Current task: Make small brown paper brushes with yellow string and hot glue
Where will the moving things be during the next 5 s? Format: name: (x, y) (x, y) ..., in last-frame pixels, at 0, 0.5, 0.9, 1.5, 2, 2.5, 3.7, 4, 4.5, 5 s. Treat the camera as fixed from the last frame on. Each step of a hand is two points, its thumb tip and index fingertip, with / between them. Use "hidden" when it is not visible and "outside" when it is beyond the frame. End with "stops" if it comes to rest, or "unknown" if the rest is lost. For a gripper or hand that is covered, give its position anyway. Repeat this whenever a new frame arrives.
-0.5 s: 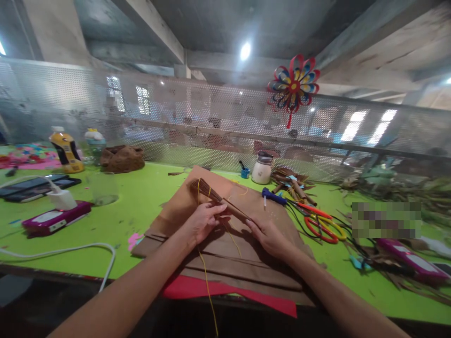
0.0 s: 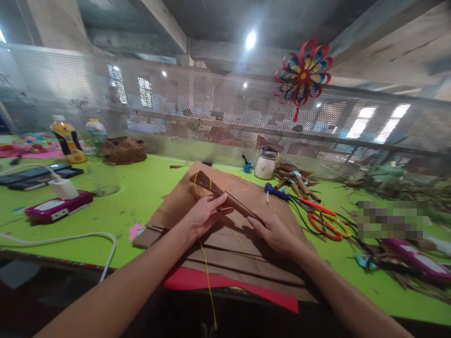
folded brown paper strip tied with yellow string: (225, 196) (223, 196) (224, 195) (226, 211) (229, 219) (234, 224) (232, 219) (236, 217) (231, 205) (236, 175)
left hand: (228, 197)/(230, 196) (229, 198)/(231, 198) (230, 198)/(236, 202) (234, 170)/(238, 168) (225, 211)/(227, 213) (229, 231)/(226, 234) (232, 224)/(224, 233) (233, 223)/(224, 231) (228, 211)/(223, 218) (231, 184)/(236, 185)
right hand: (251, 220)/(243, 219) (252, 216)/(258, 237) (251, 216)/(250, 225) (253, 223)/(249, 229) (256, 229)/(249, 231) (258, 230)/(247, 228) (256, 217)/(254, 218) (259, 216)/(259, 220) (282, 194)/(279, 202) (228, 217)/(222, 206)

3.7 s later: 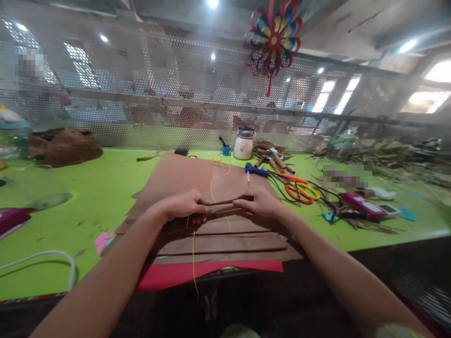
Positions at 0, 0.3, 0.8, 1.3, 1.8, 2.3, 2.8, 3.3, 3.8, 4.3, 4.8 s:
folded brown paper strip tied with yellow string: (215, 207) (219, 204) (211, 193) (213, 161) (200, 166) (186, 168) (188, 165) (198, 171) (208, 180) stops
large brown paper sheet: (208, 191) (208, 191) (208, 191) (208, 191) (225, 195) (221, 201) (217, 210) (210, 211) stops
left hand: (215, 212)/(207, 222) (216, 211)/(208, 220) (209, 200)/(205, 208) (208, 171)/(214, 172) (199, 173)/(201, 173) (188, 171)/(191, 170) (189, 172)/(193, 171) (200, 175)/(202, 178) (211, 186)/(210, 191) (210, 186)/(207, 190) (209, 186)/(206, 190)
right hand: (238, 200)/(237, 200) (241, 198)/(241, 202) (260, 173)/(259, 181) (210, 207)/(202, 196) (194, 240)/(188, 226) (204, 225)/(200, 222) (201, 247)/(195, 245) (223, 258)/(219, 253) (265, 204)/(259, 205) (262, 207)/(256, 202) (268, 204)/(262, 198)

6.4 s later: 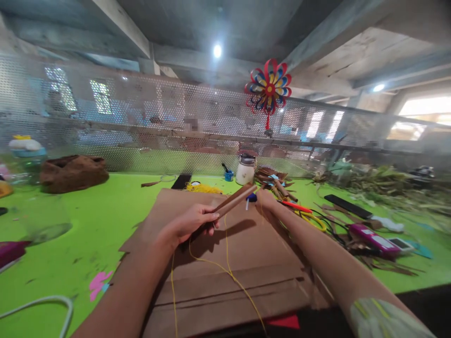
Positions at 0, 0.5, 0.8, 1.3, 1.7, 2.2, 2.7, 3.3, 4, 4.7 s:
folded brown paper strip tied with yellow string: (223, 208) (217, 205) (212, 203) (214, 207) (218, 209) (221, 209) (220, 210) (222, 208) stops
blue hot glue gun: (253, 198) (261, 192) (282, 183) (240, 220) (250, 211) (257, 209) (256, 211) (258, 211) (269, 203) (273, 200)
left hand: (222, 218)/(222, 224) (220, 217)/(221, 217) (216, 212)/(218, 213) (220, 218)/(221, 218) (223, 221)/(226, 220) (223, 220)/(226, 219) (223, 220)/(226, 219) (224, 219)/(229, 217) stops
right hand: (254, 201)/(255, 196) (264, 197)/(265, 195) (281, 185)/(276, 189) (256, 219)/(251, 227) (262, 213)/(258, 225) (267, 208)/(262, 216) (265, 212)/(260, 220) (265, 210)/(260, 220) (270, 204)/(266, 211) (273, 203)/(271, 211)

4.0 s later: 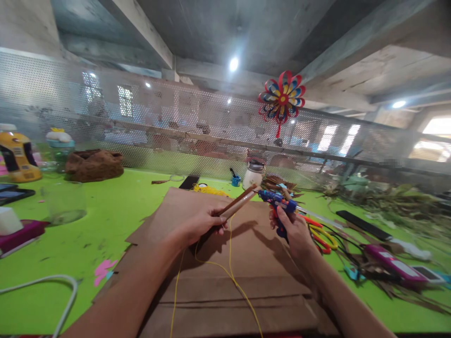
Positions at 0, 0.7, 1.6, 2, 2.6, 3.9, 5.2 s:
blue hot glue gun: (279, 202) (282, 201) (281, 202) (275, 206) (279, 204) (284, 201) (270, 213)
right hand: (278, 209)/(273, 217) (281, 209)/(279, 218) (279, 212)/(282, 221) (275, 217)/(279, 227) (278, 216)/(279, 222) (283, 209)/(284, 223) (270, 223)/(274, 235)

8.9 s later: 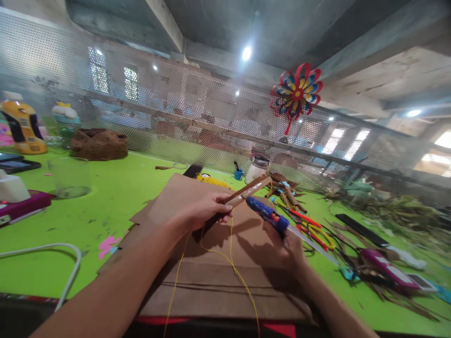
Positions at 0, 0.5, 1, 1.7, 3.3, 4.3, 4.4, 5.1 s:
folded brown paper strip tied with yellow string: (235, 199) (235, 200) (235, 199) (237, 199) (235, 202) (234, 195) (238, 197) (249, 206)
blue hot glue gun: (268, 214) (273, 209) (263, 217) (263, 220) (290, 200) (275, 221) stops
left hand: (234, 210)/(242, 206) (236, 212)/(241, 208) (236, 213)/(239, 211) (236, 212)/(240, 210) (236, 212)/(241, 212) (233, 209)/(240, 194) (233, 210)/(241, 194) (238, 216)/(250, 201)
right hand: (268, 227)/(267, 229) (271, 220)/(267, 225) (262, 230)/(259, 233) (263, 232)/(260, 230) (285, 211)/(284, 210) (275, 192)/(272, 188) (283, 183)/(277, 182) (276, 205)/(268, 197)

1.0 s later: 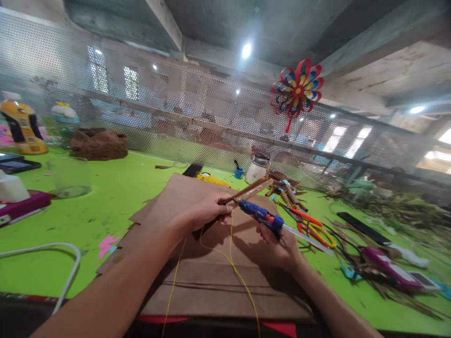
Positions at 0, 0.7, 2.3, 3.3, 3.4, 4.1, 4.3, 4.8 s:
folded brown paper strip tied with yellow string: (235, 198) (237, 198) (235, 201) (234, 194) (237, 196) (249, 205) (249, 206) (254, 208)
blue hot glue gun: (263, 216) (263, 219) (291, 198) (275, 220) stops
left hand: (235, 212)/(239, 210) (236, 211)/(240, 209) (235, 211)/(241, 211) (233, 208)/(240, 193) (233, 209)/(241, 192) (237, 215)/(250, 200) (237, 216)/(251, 201) (238, 219)/(253, 205)
right hand: (262, 229)/(260, 232) (263, 231)/(260, 229) (286, 210)/(284, 208) (275, 190)/(272, 187) (284, 181)/(278, 180) (276, 204)/(268, 196) (277, 201)/(271, 193) (293, 203)/(281, 193)

